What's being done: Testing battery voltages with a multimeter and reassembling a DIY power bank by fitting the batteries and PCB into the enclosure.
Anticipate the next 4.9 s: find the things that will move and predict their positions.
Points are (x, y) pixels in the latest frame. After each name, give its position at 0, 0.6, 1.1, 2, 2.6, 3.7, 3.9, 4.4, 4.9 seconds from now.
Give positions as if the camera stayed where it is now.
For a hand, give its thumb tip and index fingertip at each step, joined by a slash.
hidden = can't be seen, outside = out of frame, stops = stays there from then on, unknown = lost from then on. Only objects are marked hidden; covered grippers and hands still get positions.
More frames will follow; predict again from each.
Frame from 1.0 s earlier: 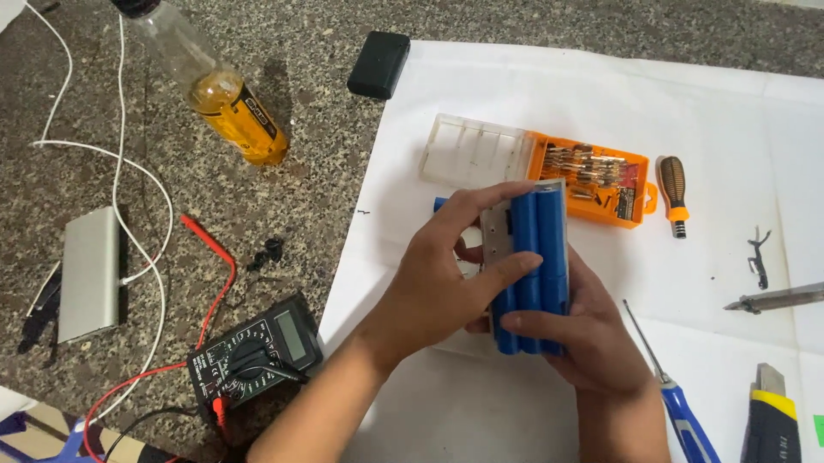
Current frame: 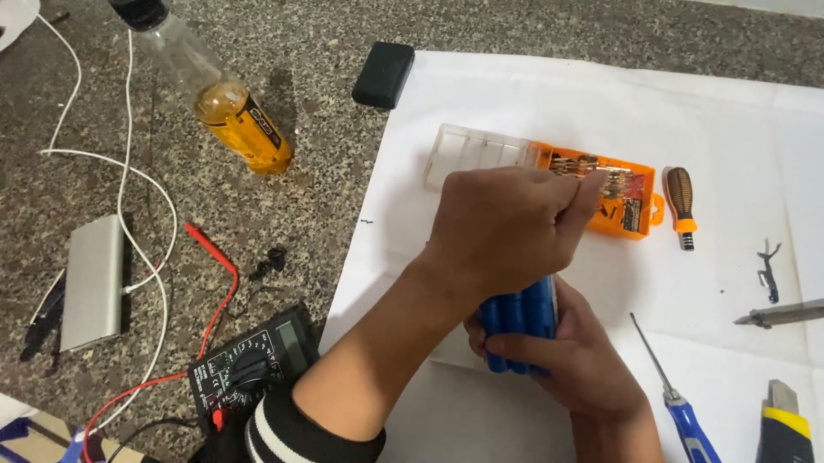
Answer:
blue battery pack in white tray: (520, 302) (527, 310) (542, 301) (605, 258) (602, 335) (577, 460) (580, 462) (622, 458) (586, 429)
white power bank enclosure with circuit board: hidden (457, 341) (457, 341) (457, 341) (453, 333) (477, 412) (473, 416) (487, 407) (500, 431)
left hand: (595, 181)/(547, 229) (626, 184)/(551, 234) (633, 169)/(558, 224) (467, 278)/(440, 256) (419, 310)/(408, 278) (447, 432)/(447, 362) (436, 431)/(448, 358) (449, 425)/(458, 355) (484, 462)/(480, 375)
right hand: (487, 343)/(488, 299) (517, 359)/(488, 305) (531, 352)/(493, 299) (576, 299)/(557, 196) (575, 374)/(560, 277) outside/(538, 400) outside/(529, 398) outside/(578, 409) (547, 447)/(553, 384)

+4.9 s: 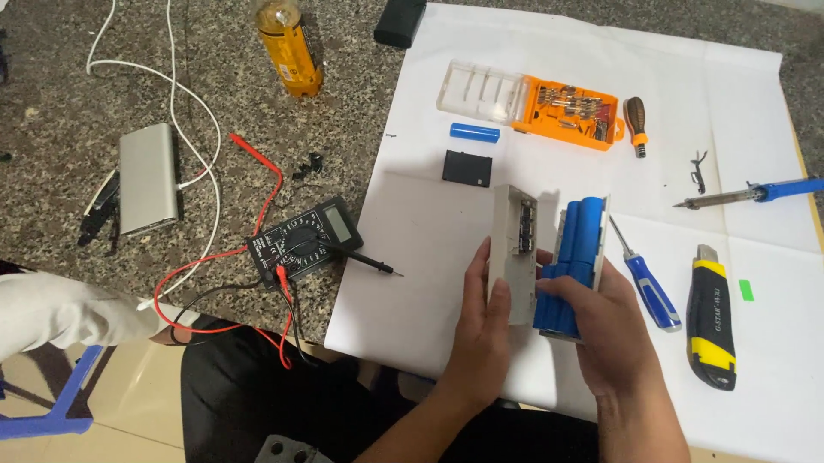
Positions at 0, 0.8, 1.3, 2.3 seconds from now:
blue battery pack in white tray: (572, 266) (552, 253) (541, 246) (539, 242)
left hand: (500, 282)/(491, 241) (510, 284)/(499, 244) (510, 282)/(500, 246) (526, 288)/(512, 245)
right hand: (544, 276)/(545, 247) (521, 251)/(540, 237) (531, 234)/(539, 223) (534, 237)/(512, 236)

